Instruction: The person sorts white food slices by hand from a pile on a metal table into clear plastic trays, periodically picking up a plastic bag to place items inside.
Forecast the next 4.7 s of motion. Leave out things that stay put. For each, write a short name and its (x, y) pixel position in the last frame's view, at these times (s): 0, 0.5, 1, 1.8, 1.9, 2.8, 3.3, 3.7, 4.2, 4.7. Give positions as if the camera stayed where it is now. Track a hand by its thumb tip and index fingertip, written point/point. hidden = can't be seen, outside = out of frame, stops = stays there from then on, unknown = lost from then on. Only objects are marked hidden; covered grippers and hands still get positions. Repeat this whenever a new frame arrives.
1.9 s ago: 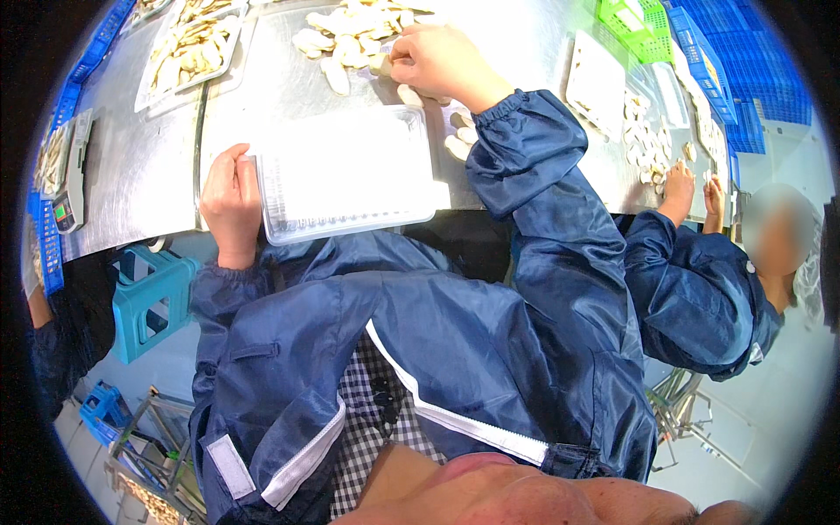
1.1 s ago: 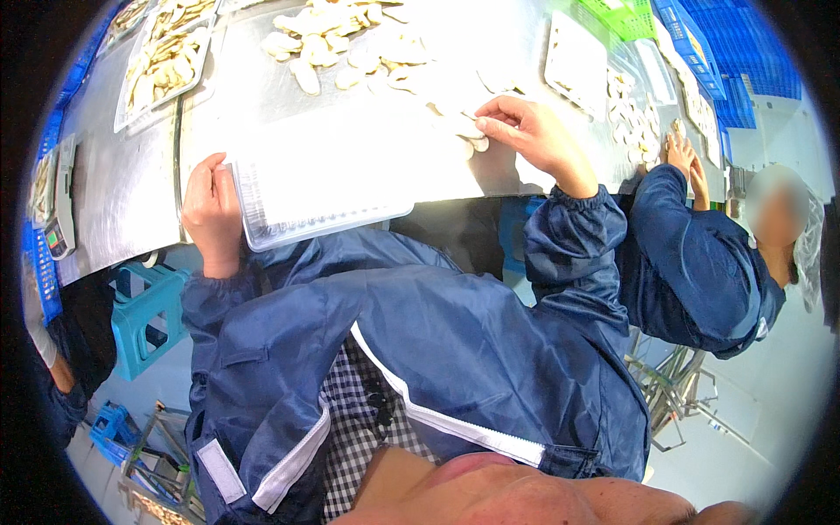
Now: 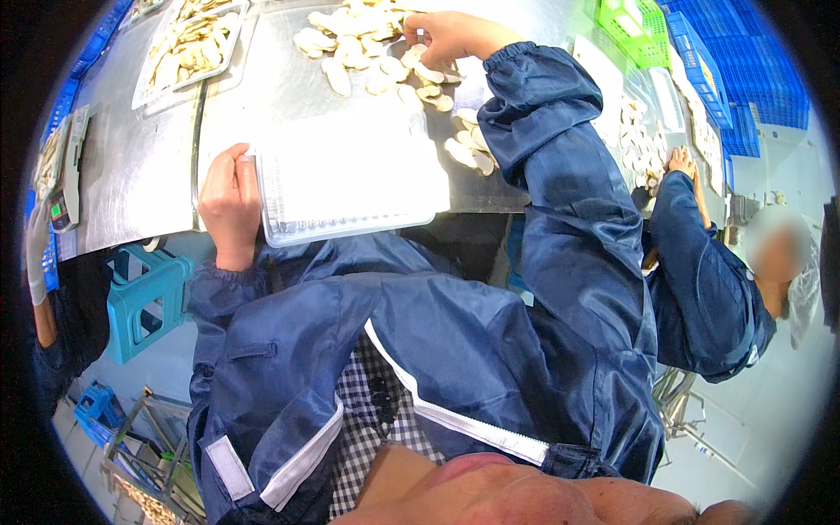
clear plastic tray: (346, 173) (344, 174) (346, 174) (345, 171) (341, 174) (332, 174) (320, 165) (323, 176) (327, 181) (329, 180)
white food slice: (412, 54) (450, 53) hidden hidden hidden hidden hidden hidden hidden hidden
white food slice: hidden hidden (374, 80) (389, 81) (384, 83) (445, 137) (521, 156) (509, 123) (504, 117) (513, 103)
right hand: (427, 61)/(417, 42) (459, 58)/(463, 48) (389, 81)/(405, 75) (387, 69)/(388, 66) (385, 69)/(388, 66) (449, 127)/(443, 118) (536, 144)/(530, 138) (525, 124)/(521, 114) (523, 121)/(518, 109) (521, 113)/(519, 105)

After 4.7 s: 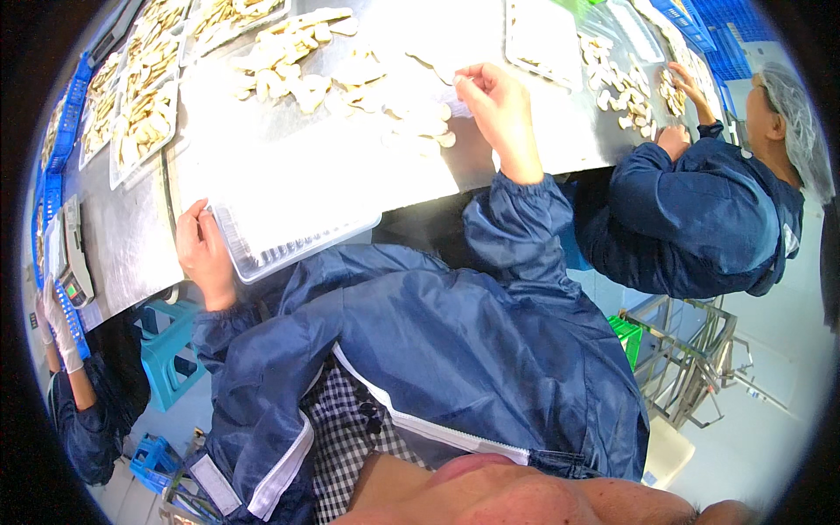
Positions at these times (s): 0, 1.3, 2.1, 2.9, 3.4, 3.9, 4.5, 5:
white food slice: (448, 75) (461, 62) hidden hidden hidden hidden hidden hidden
white food slice: hidden hidden (429, 38) (458, 28) (455, 35) stops
white food slice: hidden hidden (460, 66) (460, 66) (461, 65) (460, 63) (463, 84) (462, 81)
right hand: (457, 81)/(456, 75) (462, 57)/(462, 50) (432, 36)/(445, 35) (463, 24)/(469, 22) (465, 66)/(473, 55) (467, 55)/(476, 47) (476, 78)/(474, 73) (457, 67)/(463, 61)

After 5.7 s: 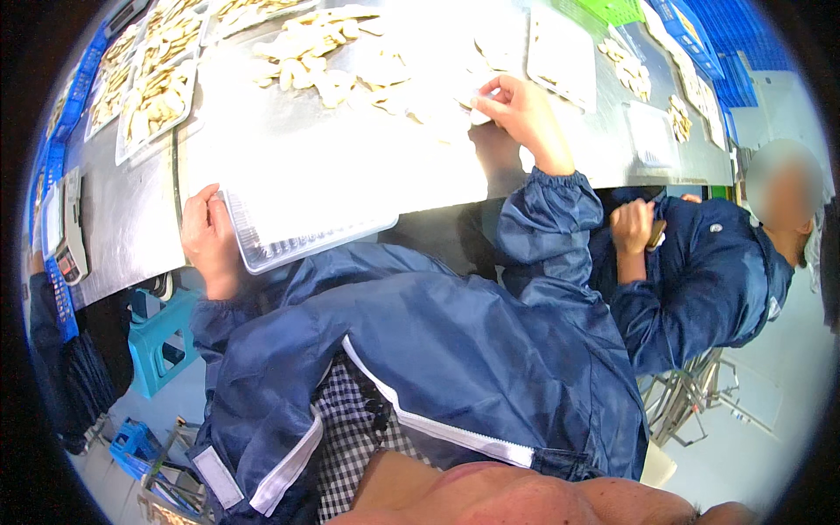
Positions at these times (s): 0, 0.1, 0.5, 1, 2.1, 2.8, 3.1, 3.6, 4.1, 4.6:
white food slice: hidden hidden (326, 36) (356, 53) hidden hidden hidden hidden hidden hidden
right hand: (479, 98)/(486, 94) (482, 90)/(491, 85) (317, 50)/(319, 30) (361, 53)/(352, 41) (313, 61)/(310, 43) (347, 92)/(342, 77) (347, 90)/(343, 79) (316, 52)/(323, 41) (407, 69)/(401, 55) (361, 50)/(367, 41)

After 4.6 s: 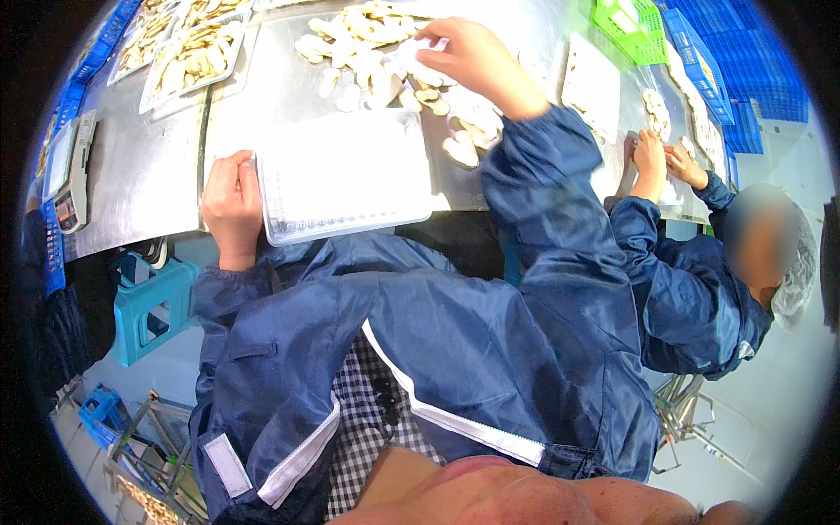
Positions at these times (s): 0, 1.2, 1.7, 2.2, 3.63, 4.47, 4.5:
white food slice: (423, 50) (536, 95) (557, 112) hidden hidden hidden hidden
right hand: (424, 50)/(427, 43) (549, 88)/(547, 92) (566, 116)/(562, 115) (521, 199)/(526, 187) (407, 44)/(405, 36) (393, 35)/(407, 30) (392, 36)/(406, 31)

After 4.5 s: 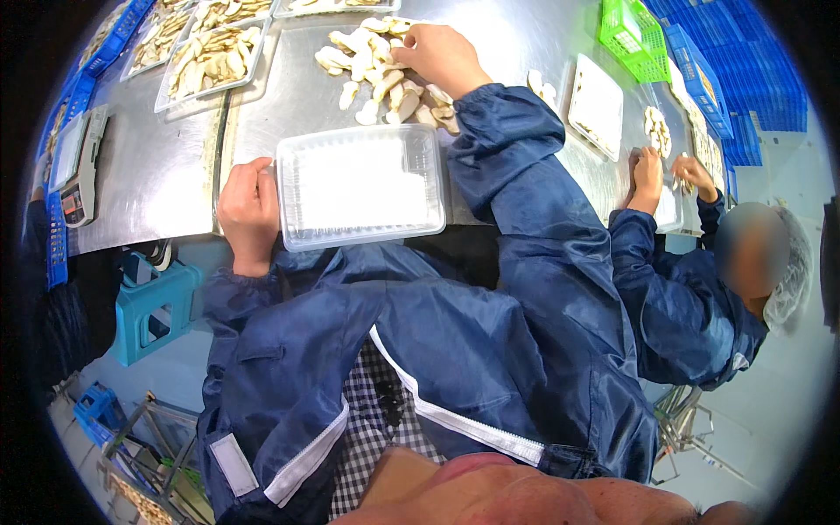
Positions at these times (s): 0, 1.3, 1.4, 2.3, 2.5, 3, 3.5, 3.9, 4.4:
white food slice: (398, 51) (476, 88) (508, 90) (525, 102) (524, 103) hidden hidden hidden hidden
white food slice: hidden hidden hidden hidden hidden (426, 43) (452, 70) (483, 84) (537, 87)
right hand: (401, 52)/(414, 47) (495, 84)/(488, 76) (523, 86)/(518, 78) (519, 106)/(524, 101) (535, 94)/(544, 86) (428, 43)/(436, 42) (459, 65)/(452, 65) (505, 80)/(498, 74) (551, 84)/(546, 79)

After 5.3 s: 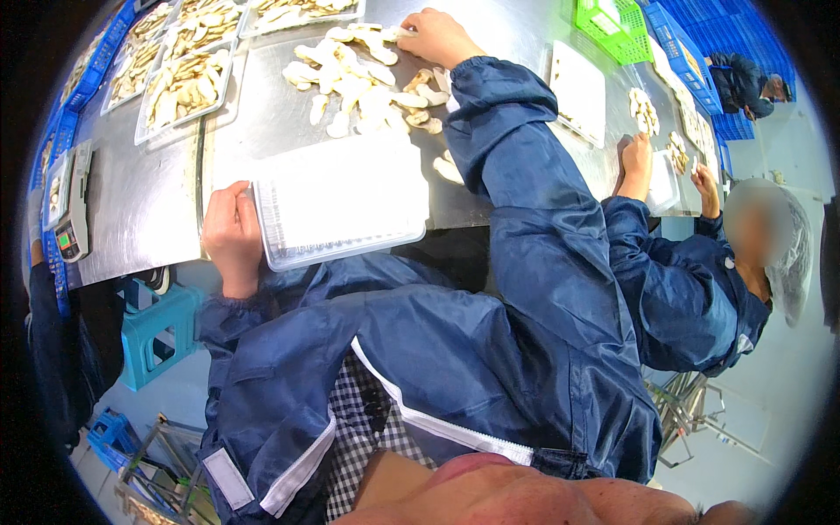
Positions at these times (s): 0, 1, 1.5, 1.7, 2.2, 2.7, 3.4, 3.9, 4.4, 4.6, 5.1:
white food slice: (392, 34) (414, 55) (486, 133) hidden hidden hidden hidden hidden hidden hidden hidden
white food slice: hidden hidden hidden hidden (383, 39) (367, 47) (398, 60) (424, 78) hidden hidden hidden
white food slice: hidden hidden hidden hidden hidden hidden hidden hidden (356, 35) (366, 36) (437, 79)
right hand: (408, 42)/(411, 30) (411, 44)/(408, 45) (488, 125)/(478, 112) (452, 85)/(457, 75) (381, 50)/(390, 47) (370, 56)/(380, 44) (399, 59)/(388, 49) (428, 75)/(426, 74) (358, 45)/(368, 38) (371, 48)/(376, 42) (449, 84)/(439, 78)

